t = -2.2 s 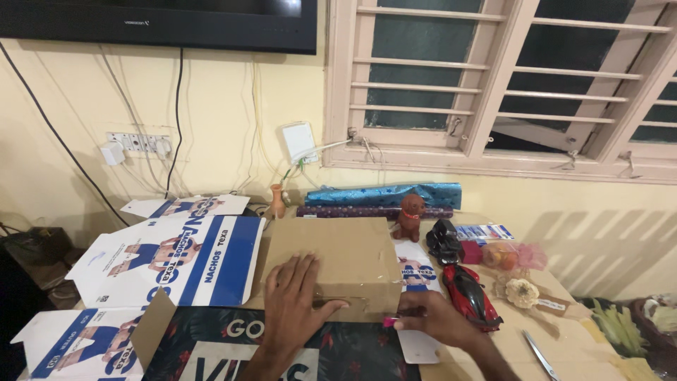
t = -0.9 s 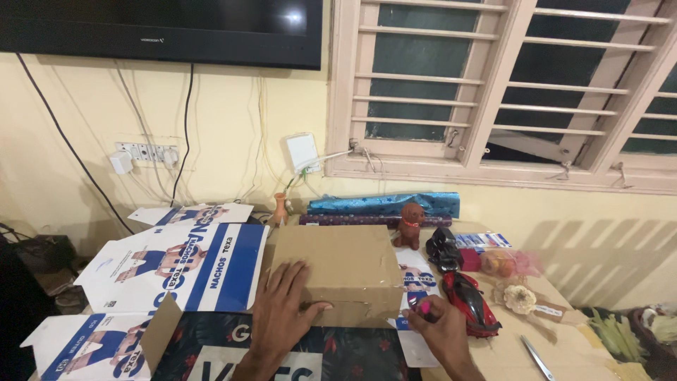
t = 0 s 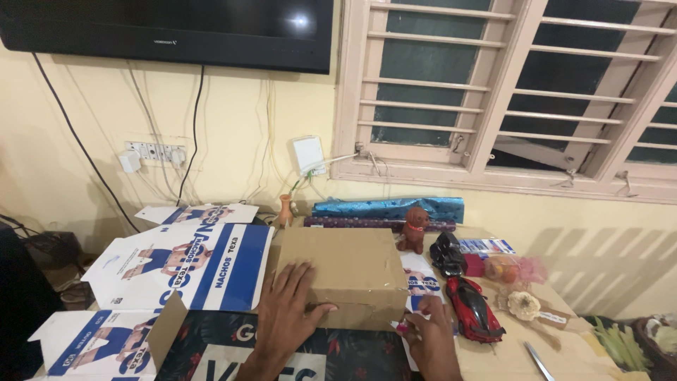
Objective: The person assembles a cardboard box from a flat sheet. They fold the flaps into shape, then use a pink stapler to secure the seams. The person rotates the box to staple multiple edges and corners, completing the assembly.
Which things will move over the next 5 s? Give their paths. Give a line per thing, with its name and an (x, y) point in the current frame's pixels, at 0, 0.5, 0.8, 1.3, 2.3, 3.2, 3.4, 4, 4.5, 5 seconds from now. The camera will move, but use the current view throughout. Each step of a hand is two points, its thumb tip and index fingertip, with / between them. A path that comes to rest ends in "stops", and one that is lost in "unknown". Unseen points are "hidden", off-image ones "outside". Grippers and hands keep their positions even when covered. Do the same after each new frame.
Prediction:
pink and silver stapler: (407, 326) (416, 320) (414, 321) (416, 321) (414, 348) (339, 306) (337, 296) (334, 325) (339, 336) (336, 314)
left hand: (332, 307)/(309, 268) (334, 314)/(307, 269) (331, 319)/(295, 265) (320, 312)/(296, 267) (318, 308)/(294, 269) (309, 308)/(298, 274) stops
right hand: (408, 332)/(406, 315) (414, 320)/(413, 309) (405, 326)/(413, 317) (400, 328)/(417, 319) (416, 334)/(415, 321) (342, 330)/(335, 307) (333, 316)/(333, 298) (340, 346)/(326, 291) (324, 360)/(336, 335) (333, 320)/(325, 305)

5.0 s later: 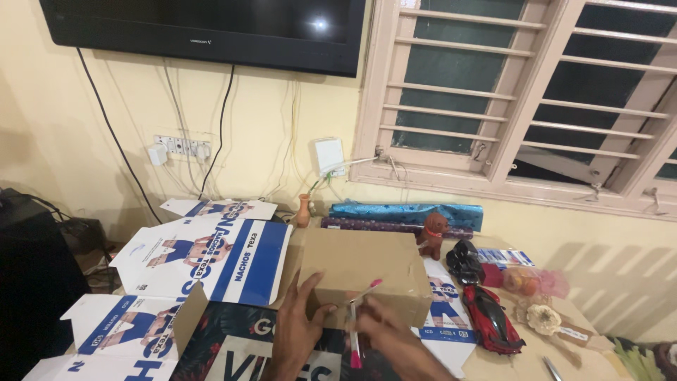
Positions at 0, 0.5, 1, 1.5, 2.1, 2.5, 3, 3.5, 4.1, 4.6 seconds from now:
pink and silver stapler: (357, 314) (359, 281) (355, 292) (353, 287) (349, 288) (350, 290) (351, 288) (402, 275) (408, 352) outside
left hand: (332, 307)/(319, 272) (330, 308)/(320, 273) (327, 308)/(318, 274) (340, 320)/(320, 271) (336, 314)/(316, 275) (337, 314)/(315, 275) (341, 314)/(314, 271) (338, 322)/(313, 265) (337, 309)/(312, 269) (356, 314)/(341, 271)
right hand: (355, 320)/(346, 305) (343, 304)/(343, 284) (343, 310)/(348, 291) (341, 303)/(344, 277) (340, 301)/(344, 279) (341, 302)/(342, 284) (341, 299)/(341, 283) (397, 295)/(393, 279) (420, 378)/(419, 358) outside

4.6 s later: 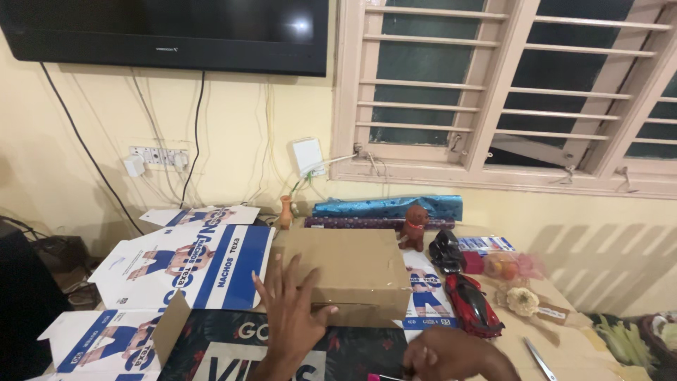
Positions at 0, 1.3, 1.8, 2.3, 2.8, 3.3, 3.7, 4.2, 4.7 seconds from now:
pink and silver stapler: (389, 377) (412, 335) (415, 327) (407, 363) (405, 361) (414, 320) (419, 311) (410, 323) (395, 314)
left hand: (335, 310)/(318, 269) (363, 301)/(355, 274) stops
right hand: (418, 377)/(414, 369) (412, 339)/(410, 335) (425, 318)/(420, 309) (399, 343)/(401, 329) (409, 376)/(401, 331) (417, 332)/(417, 334) (416, 324)/(415, 327) (410, 330)/(408, 311) (390, 327)/(387, 307)

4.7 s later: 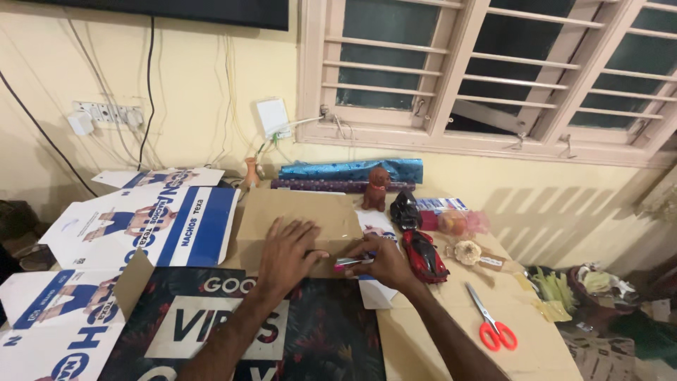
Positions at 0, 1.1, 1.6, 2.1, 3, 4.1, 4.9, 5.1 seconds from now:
pink and silver stapler: (354, 264) (354, 261) (347, 272) (338, 262) (329, 255) (321, 251) (346, 271) (372, 278)
right hand: (349, 276)/(347, 258) (346, 277)/(344, 258) (345, 283)/(345, 271) (335, 275)/(337, 263) (333, 270)/(333, 259) (329, 271)/(328, 249) (352, 289)/(348, 268) (378, 297)/(373, 271)

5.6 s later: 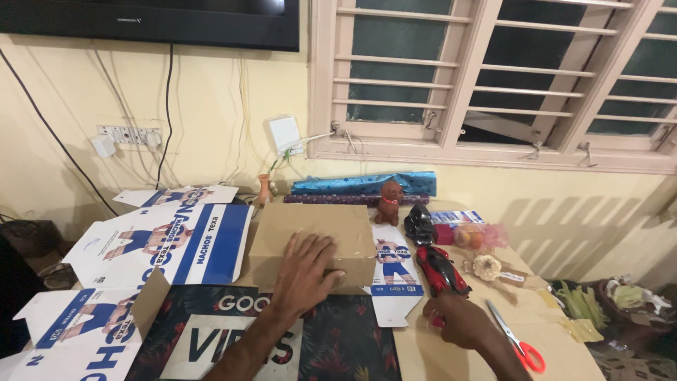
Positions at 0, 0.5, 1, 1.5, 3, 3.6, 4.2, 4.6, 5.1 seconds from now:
brown cardboard box with blue and white printed flaps: (313, 246) (302, 246) (302, 245) (292, 242) (302, 247) (302, 249) (304, 250) (322, 249) (345, 269)
pink and silver stapler: (437, 321) (433, 338) stops
left hand: (341, 274)/(333, 244) (317, 264)/(317, 247) (306, 264)/(313, 249) (294, 256)/(299, 242) (308, 265)/(314, 253) (307, 266)/(314, 253) (263, 237)/(229, 232) (300, 251)/(261, 241) (396, 358)/(382, 295)
right hand: (448, 328)/(430, 316) (401, 286)/(416, 286) (397, 277)/(390, 278) (383, 272)/(388, 262) (387, 280)/(388, 275) (370, 267)/(377, 235) (369, 266)/(364, 250) (378, 251)/(378, 252) (399, 225)/(413, 222)

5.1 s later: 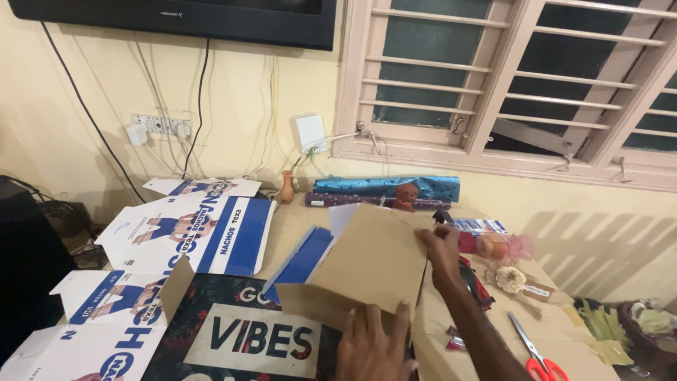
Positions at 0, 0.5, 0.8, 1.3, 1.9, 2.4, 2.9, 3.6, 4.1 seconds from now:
brown cardboard box with blue and white printed flaps: (365, 270) (360, 270) (363, 269) (373, 279) (366, 280) (347, 276) (336, 258) (292, 261) (296, 262)
left hand: (414, 362)/(403, 297) (363, 317)/(338, 250) (344, 312)/(318, 255) (377, 337)/(336, 275) (338, 326)/(328, 270) (272, 260)/(288, 243) (264, 230)/(273, 217) (338, 300)/(354, 251) (348, 289)/(373, 279)
right hand: (421, 229)/(435, 227) (411, 238)/(417, 230) (418, 236)/(416, 230) (395, 236)/(394, 225) (394, 232)/(396, 222) (413, 265)/(409, 264) (396, 274)/(397, 270) (381, 290)/(377, 272) (409, 350)/(384, 318)

